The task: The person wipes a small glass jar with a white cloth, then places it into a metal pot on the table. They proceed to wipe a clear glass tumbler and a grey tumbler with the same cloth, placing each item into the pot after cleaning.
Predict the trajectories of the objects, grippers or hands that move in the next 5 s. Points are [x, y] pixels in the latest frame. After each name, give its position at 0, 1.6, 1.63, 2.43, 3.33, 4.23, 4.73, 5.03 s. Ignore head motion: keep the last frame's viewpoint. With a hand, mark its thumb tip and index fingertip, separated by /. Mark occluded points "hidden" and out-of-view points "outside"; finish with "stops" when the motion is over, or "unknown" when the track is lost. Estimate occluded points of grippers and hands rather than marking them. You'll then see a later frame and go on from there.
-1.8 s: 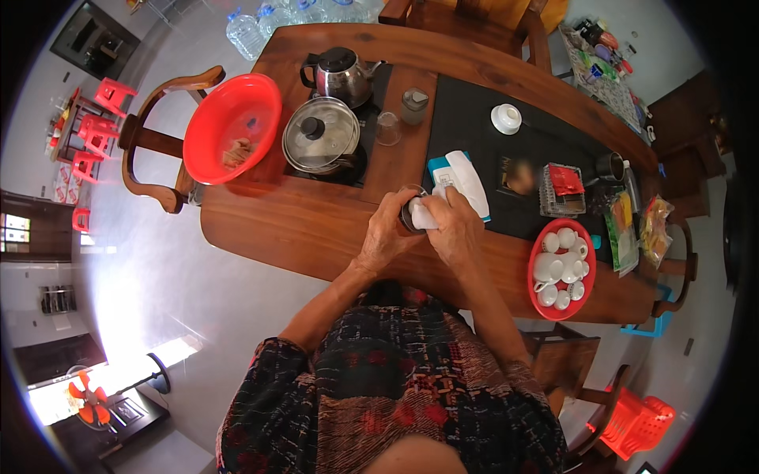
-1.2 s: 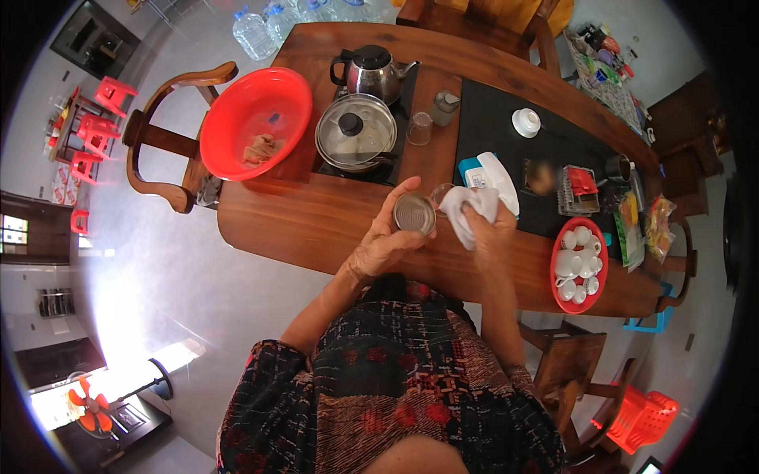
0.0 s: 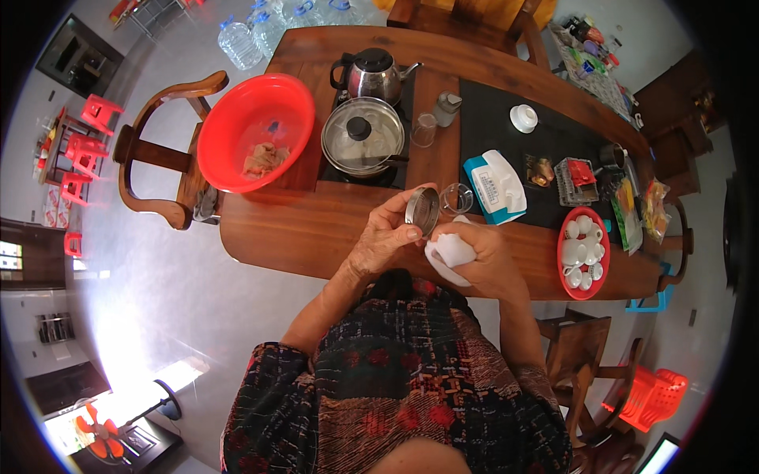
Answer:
white cloth: [449, 254] [463, 232] [466, 226] [443, 227] [449, 226] [440, 226] [438, 226] [452, 219]
small round metal strainer: [422, 212] [429, 223] [429, 224] hidden [424, 220] [432, 190] [430, 197] [427, 199]
left hand: [421, 234]/[429, 189] [437, 249]/[439, 201] [436, 249]/[439, 202] [438, 232]/[433, 226] [420, 210]/[419, 218] [409, 199]/[411, 203] [407, 203]/[414, 198] [408, 205]/[416, 200]
right hand: [442, 259]/[437, 232] [452, 233]/[456, 214] [454, 227]/[458, 210] [447, 229]/[449, 201] [437, 231]/[442, 208] [429, 231]/[433, 208] [439, 235]/[435, 210] [443, 228]/[445, 203]

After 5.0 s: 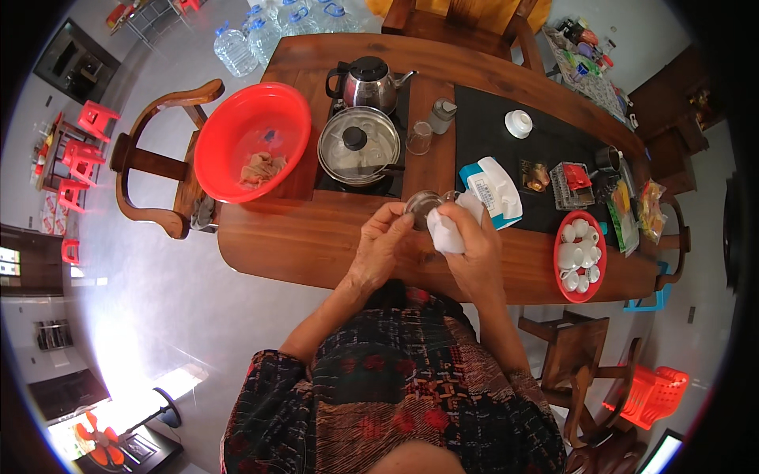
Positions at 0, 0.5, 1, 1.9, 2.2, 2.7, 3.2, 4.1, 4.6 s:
white cloth: [448, 229] [432, 242] [459, 234] [446, 256] [446, 264] [442, 266] [449, 262] stops
small round metal strainer: [423, 210] [429, 211] [427, 214] [424, 236] [368, 197] [347, 141] [303, 206] [310, 240] [331, 154]
glass pot lid with black knob: [358, 145] [358, 145] [358, 145] [358, 145] [358, 145] [363, 145] [326, 196] [316, 237] [317, 236]
left hand: [405, 215]/[413, 210] [408, 215]/[415, 213] [407, 210]/[417, 197] [436, 252]/[434, 217] [385, 206]/[369, 181] [360, 151]/[346, 129] [321, 208]/[307, 187] [319, 245]/[307, 226] [347, 164]/[323, 139]
right hand: [440, 238]/[442, 214] [429, 251]/[427, 230] [458, 225]/[459, 212] [435, 254]/[438, 241] [439, 261]/[439, 251] [435, 263]/[433, 254] [443, 258]/[441, 248] stops

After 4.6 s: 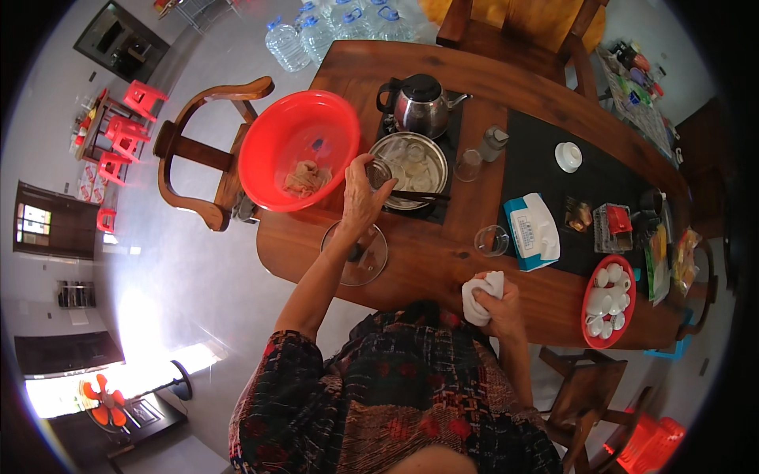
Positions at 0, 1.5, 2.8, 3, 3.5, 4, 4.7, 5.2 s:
white cloth: [480, 296] [527, 315] [520, 278] [539, 252] [536, 272] [534, 265] [519, 272] [515, 288]
clear glass tumbler: [491, 241] [490, 241] [500, 262] [519, 281] [485, 256] [497, 271] [497, 275] [506, 283]
left hand: [392, 185]/[370, 157] [490, 255]/[483, 222] [500, 255]/[505, 239] [518, 291]/[516, 255] [497, 269]/[482, 236] [503, 277]/[491, 248] [498, 277]/[495, 251] [501, 280]/[501, 254]
right hand: [475, 293]/[476, 279] [527, 308]/[529, 298] [512, 283]/[529, 259] [534, 252]/[536, 231] [529, 271]/[532, 252] [527, 267]/[539, 249] [517, 277]/[524, 267] [511, 293]/[513, 277]

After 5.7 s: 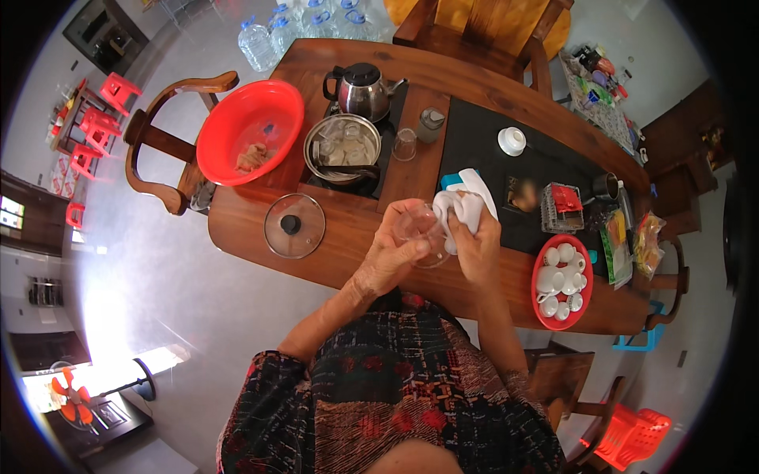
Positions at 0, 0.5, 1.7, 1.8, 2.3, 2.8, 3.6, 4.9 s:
white cloth: [458, 214] [435, 238] [430, 223] [428, 230] [417, 228] [428, 226] [443, 211] [431, 224]
clear glass tumbler: [421, 235] [412, 221] [392, 215] [387, 210] [395, 211] [404, 213] [413, 234] [398, 228]
left hand: [426, 244]/[420, 204] [409, 222]/[413, 194] [358, 194]/[401, 199] [355, 192]/[398, 199] [387, 204]/[407, 203] [406, 215]/[407, 193] [419, 240]/[413, 196] [401, 225]/[397, 198]
right hand: [448, 216]/[451, 199] [431, 242]/[437, 218] [425, 225]/[426, 208] [416, 236]/[420, 217] [412, 237]/[412, 214] [418, 234]/[418, 207] [435, 207]/[434, 202] [431, 220]/[425, 209]

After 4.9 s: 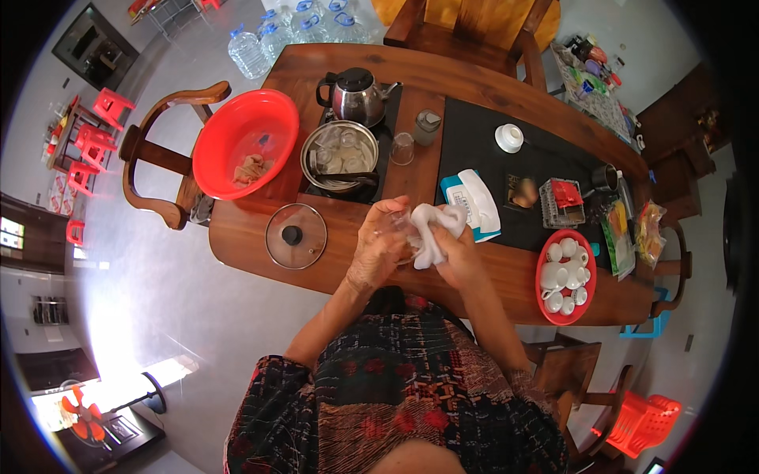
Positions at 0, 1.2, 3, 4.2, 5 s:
white cloth: [433, 230] [441, 234] [431, 269] [445, 233] [440, 248]
clear glass tumbler: [400, 236] [415, 240] [411, 265] [428, 243] [425, 243]
left hand: [403, 233]/[397, 205] [425, 252]/[418, 216] [418, 219]/[435, 243] [417, 227]/[422, 216] [426, 252]/[430, 212]
right hand: [432, 225]/[426, 214] [427, 241]/[434, 223] [432, 259]/[424, 241] [423, 246]/[430, 231] [439, 241]/[448, 222]

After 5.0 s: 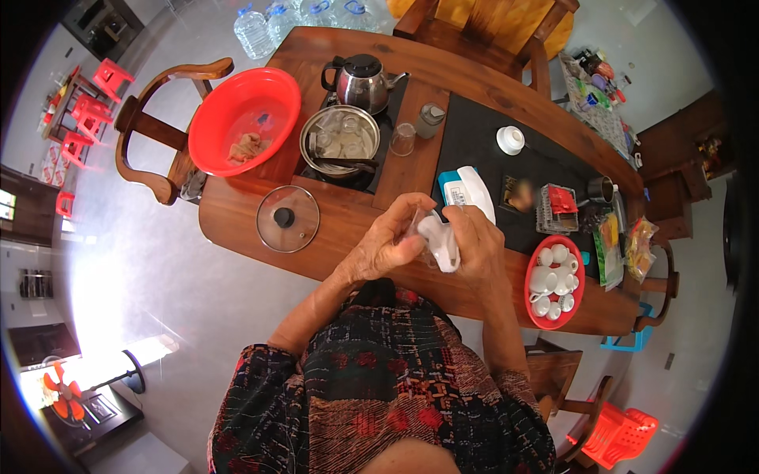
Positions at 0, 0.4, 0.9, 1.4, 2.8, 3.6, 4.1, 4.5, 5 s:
white cloth: [439, 241] [446, 246] [454, 226] [449, 211] [436, 196] [418, 241] [411, 220] [421, 234] [427, 236]
clear glass tumbler: [425, 235] [418, 218] [417, 226] [408, 210] [403, 219] [392, 211] [380, 199] [397, 213] [323, 166]
left hand: [426, 243]/[431, 204] [418, 238]/[415, 185] [429, 252]/[415, 202] [415, 222]/[402, 184] [395, 221]/[409, 190] [383, 231]/[410, 191] [344, 193]/[402, 179] [375, 205]/[411, 200] [335, 166]/[319, 144]
right hand: [438, 234]/[449, 215] [434, 241]/[435, 224] [445, 228]/[454, 202] [427, 221]/[442, 190] [440, 196]/[437, 183] [406, 251]/[415, 229] [416, 226]/[418, 206] [421, 244]/[424, 218] [432, 239]/[434, 221]

